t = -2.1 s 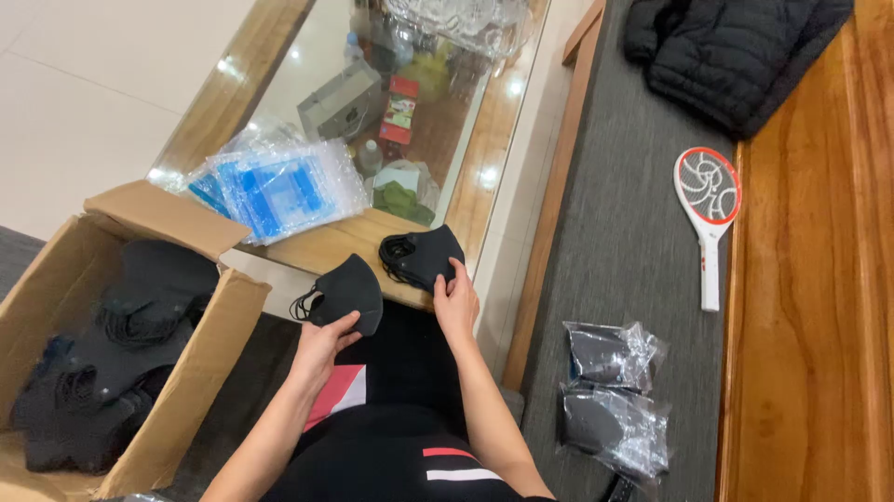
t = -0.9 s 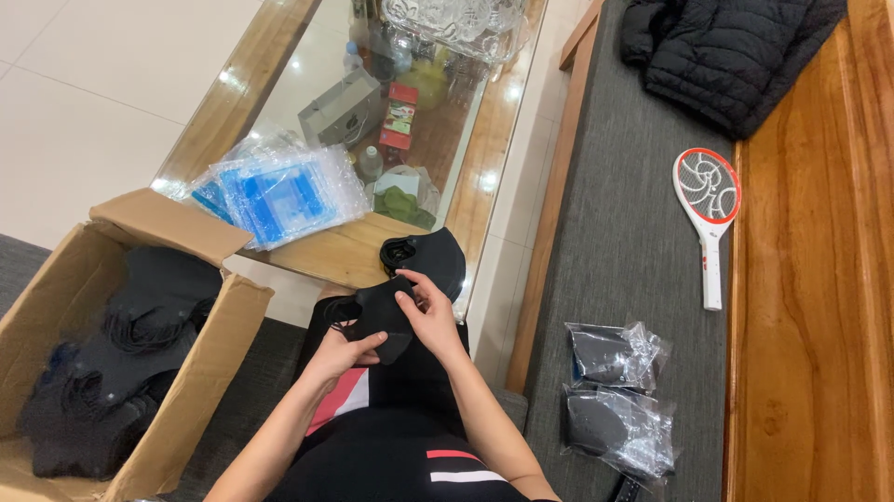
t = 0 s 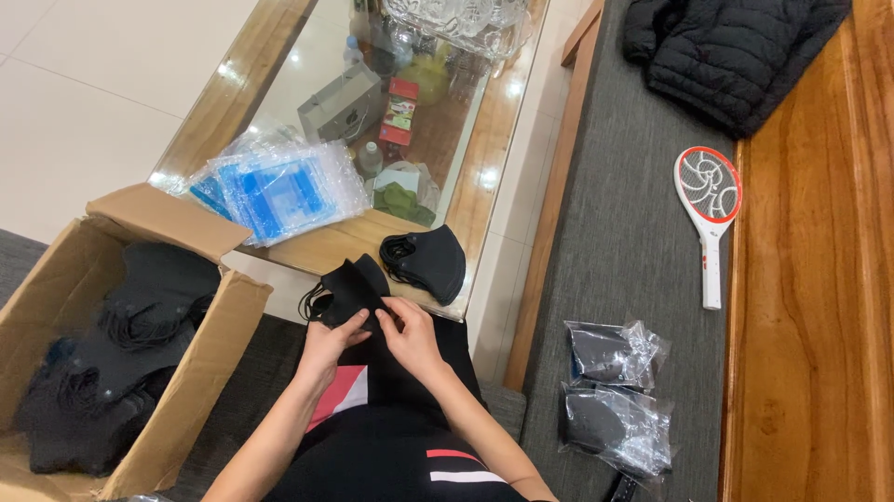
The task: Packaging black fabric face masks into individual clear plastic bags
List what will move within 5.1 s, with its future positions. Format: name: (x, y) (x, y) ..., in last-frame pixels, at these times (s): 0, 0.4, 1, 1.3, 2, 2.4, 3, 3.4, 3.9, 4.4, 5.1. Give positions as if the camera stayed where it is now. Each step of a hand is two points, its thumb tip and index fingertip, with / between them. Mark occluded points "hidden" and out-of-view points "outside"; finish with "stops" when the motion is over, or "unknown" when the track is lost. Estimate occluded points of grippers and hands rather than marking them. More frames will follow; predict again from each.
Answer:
black face mask: (349, 290) (353, 283) (334, 288) (335, 288) (345, 285) (346, 287) (349, 287) (364, 295) (354, 287) (357, 302) (431, 258)
black face mask: (352, 297) (361, 312) (430, 251) (430, 254) (431, 256) (431, 255) (432, 256) hidden hidden hidden hidden
left hand: (370, 309)/(363, 305) (371, 313)/(361, 308) (350, 303)/(324, 315) (348, 306)/(328, 319) (359, 304)/(352, 307) (361, 304)/(349, 311) (358, 309)/(348, 312) (372, 311)/(364, 316) (365, 309)/(359, 311) (366, 318)/(354, 308) (357, 320)/(353, 304)
right hand: (380, 309)/(377, 302) (391, 295)/(388, 287) (440, 272)/(448, 259) (445, 273)/(454, 260) (437, 275)/(447, 257) (437, 273)/(447, 255) (437, 273)/(447, 255) (432, 275)/(443, 257) (378, 305)/(375, 304) (383, 302)/(374, 296) (446, 276)/(451, 271)

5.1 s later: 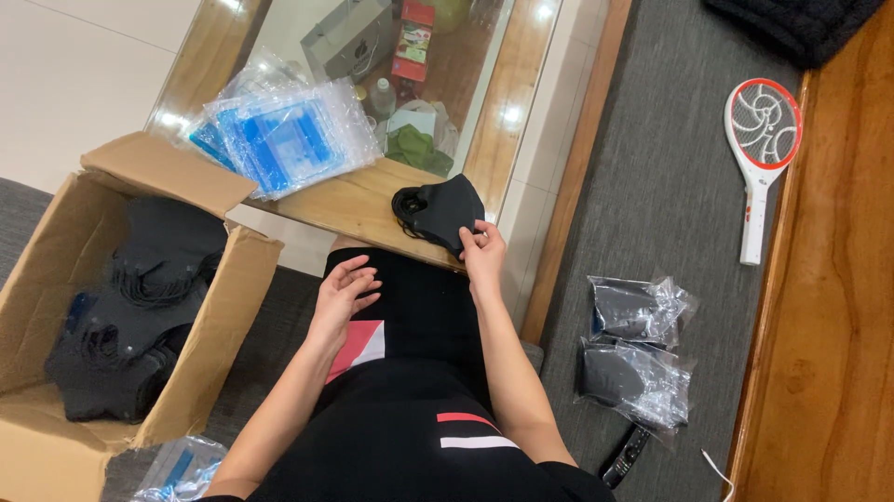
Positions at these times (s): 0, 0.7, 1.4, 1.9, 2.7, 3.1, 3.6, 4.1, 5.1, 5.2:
stack of black face masks: (440, 215) (439, 219) (430, 222) (435, 228) (438, 231) (438, 234) (440, 237) (437, 222) (414, 242) (426, 239)
left hand: (371, 277)/(366, 259) (396, 243)/(392, 217) (425, 240)/(436, 192) (422, 236)/(435, 203) (412, 243)/(439, 213) (410, 245)/(443, 213) (412, 249)/(445, 219) (426, 241)/(401, 193) (393, 202)/(404, 207) (400, 191)/(378, 174)
right hand: (464, 230)/(470, 224) (446, 235)/(477, 213) (433, 238)/(444, 215) (445, 251)/(462, 206) (447, 246)/(451, 218) (443, 251)/(448, 221) (444, 254)/(448, 228) (450, 244)/(456, 232) (423, 249)/(430, 230) (435, 248)/(444, 239)

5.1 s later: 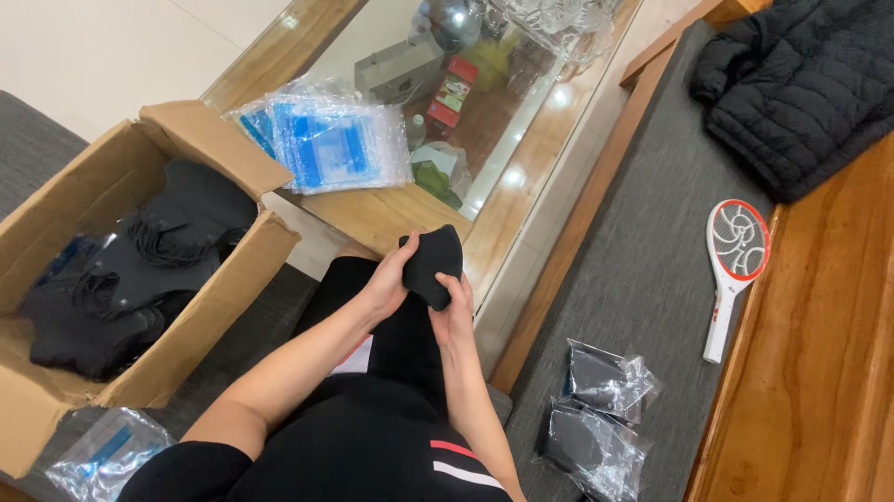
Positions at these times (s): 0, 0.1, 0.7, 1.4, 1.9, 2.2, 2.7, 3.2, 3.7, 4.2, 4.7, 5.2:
stack of black face masks: (433, 264) (443, 264) (456, 270) (492, 269) (453, 255) (453, 256) (449, 255) (450, 249) (453, 253) (439, 266) (433, 251) (425, 240)
clear plastic bag with blue strip: hidden hidden (328, 145) (411, 220) (403, 215) (396, 212) (409, 203) (424, 209) (440, 231) (428, 237) (419, 243) (422, 241)
left hand: (429, 221)/(428, 230) (434, 214)/(414, 195) (360, 177)/(344, 182) (420, 252)/(423, 238) (419, 243)/(424, 239) (413, 237)/(423, 221) (423, 245)/(424, 234) (427, 250)/(439, 237) (444, 270)/(458, 262) (427, 253)/(417, 224) (432, 266)/(427, 261) (439, 272)/(440, 263)
right hand: (436, 273)/(446, 257) (448, 274)/(458, 268) (461, 278)/(470, 272) (491, 277)/(502, 271) (458, 263)/(470, 251) (459, 264)/(471, 253) (450, 262)/(465, 248) (446, 255)/(461, 241) (456, 250)/(466, 240) (447, 260)/(452, 251) stops

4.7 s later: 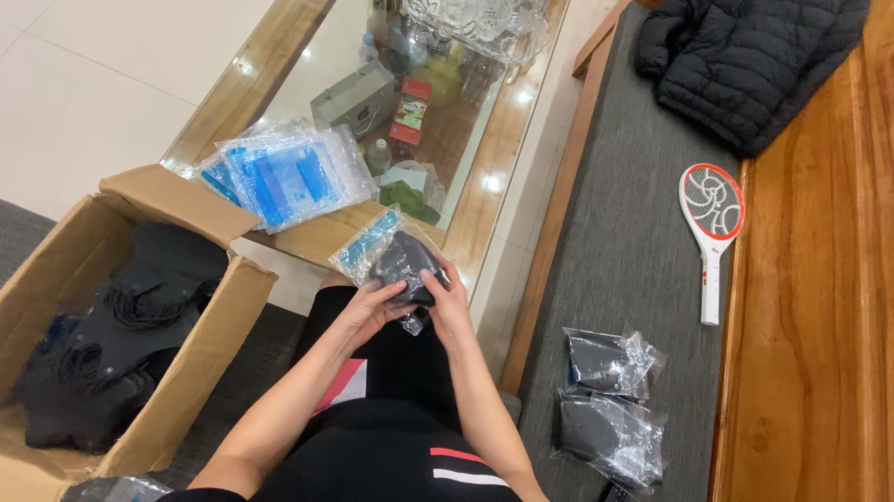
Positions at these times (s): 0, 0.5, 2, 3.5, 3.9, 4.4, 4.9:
stack of black face masks: (407, 268) (396, 259) (417, 272) (433, 277) (430, 282) (541, 355) (558, 421)
clear plastic bag with blue strip: (391, 262) (393, 260) (416, 272) (433, 277) (430, 283) (547, 355) (574, 426)
left hand: (407, 282)/(402, 278) (414, 287)/(416, 278) (393, 293)/(389, 232) (413, 285)/(423, 258) (419, 292)/(424, 256) (393, 333)/(394, 329) (389, 328)/(392, 326)
right hand: (422, 271)/(432, 255) (421, 272)/(429, 260) (425, 291)/(462, 240) (425, 294)/(442, 261) (429, 297)/(444, 275) (531, 352)/(559, 361) (553, 422)/(565, 432)

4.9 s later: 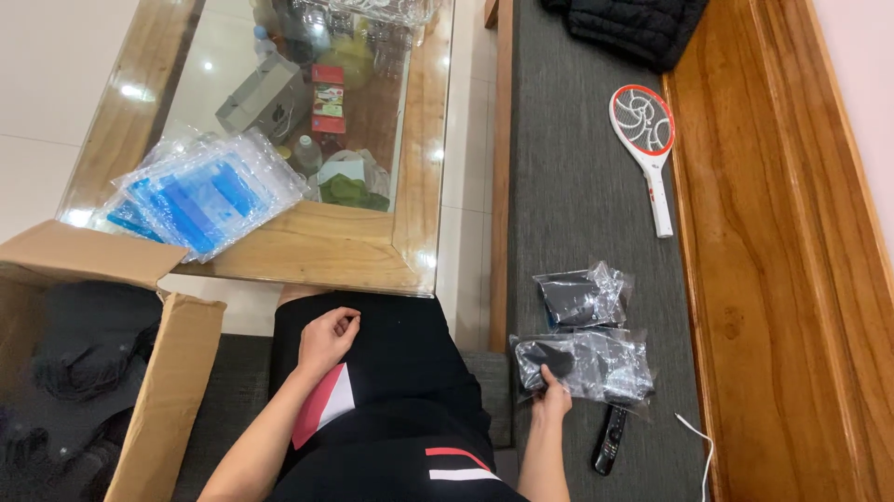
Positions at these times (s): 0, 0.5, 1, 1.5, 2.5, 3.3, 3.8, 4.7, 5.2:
stack of black face masks: (546, 363) (549, 359) (553, 342) (584, 318) (577, 323) stops
clear plastic bag with blue strip: (562, 363) (567, 358) (566, 343) (592, 316) (579, 324) stops
stack of black face masks: hidden hidden hidden hidden hidden (86, 350) (99, 327) (301, 280) (379, 263)
left hand: (357, 321)/(360, 318) (362, 323)/(364, 319) (362, 332)/(363, 326) (361, 328)/(365, 323) (56, 426)/(50, 415) (26, 344)/(2, 346) (82, 297)/(55, 327) (307, 281)/(289, 269) (377, 273)/(374, 248)
right hand: (542, 365)/(556, 371) (542, 357)/(558, 367) (545, 335)/(567, 347) (583, 321)/(603, 331) (369, 332)/(363, 331) (369, 337)/(364, 336) (373, 332)/(367, 330) (361, 310)/(386, 255) (377, 276)/(390, 255)

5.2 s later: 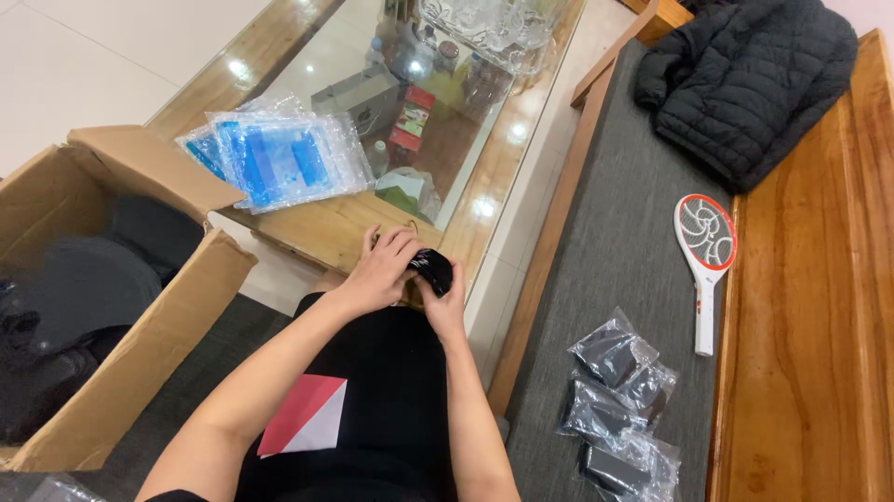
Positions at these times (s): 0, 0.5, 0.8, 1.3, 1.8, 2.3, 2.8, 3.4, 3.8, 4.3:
stack of black face masks: (422, 266) (442, 248) (384, 272) (363, 270) (354, 267) (348, 265) (360, 261) (364, 265) stops
black face mask: hidden hidden hidden hidden (386, 255) (438, 256) stops
left hand: (417, 275)/(424, 249) (410, 293)/(400, 278) (395, 289)/(382, 268) (378, 283)/(361, 260) (381, 287)/(366, 264) (366, 282)/(354, 258) (378, 278)/(366, 253) (379, 283)/(366, 256) (380, 292)/(372, 266) (387, 287)/(382, 270)
right hand: (415, 278)/(435, 262) (438, 269)/(456, 259) (398, 286)/(413, 268) (390, 288)/(411, 262) (388, 283)/(389, 278) (450, 268)/(454, 270) (429, 277)/(438, 254) (414, 273)/(426, 247) (391, 282)/(408, 249) (391, 280)/(409, 252)

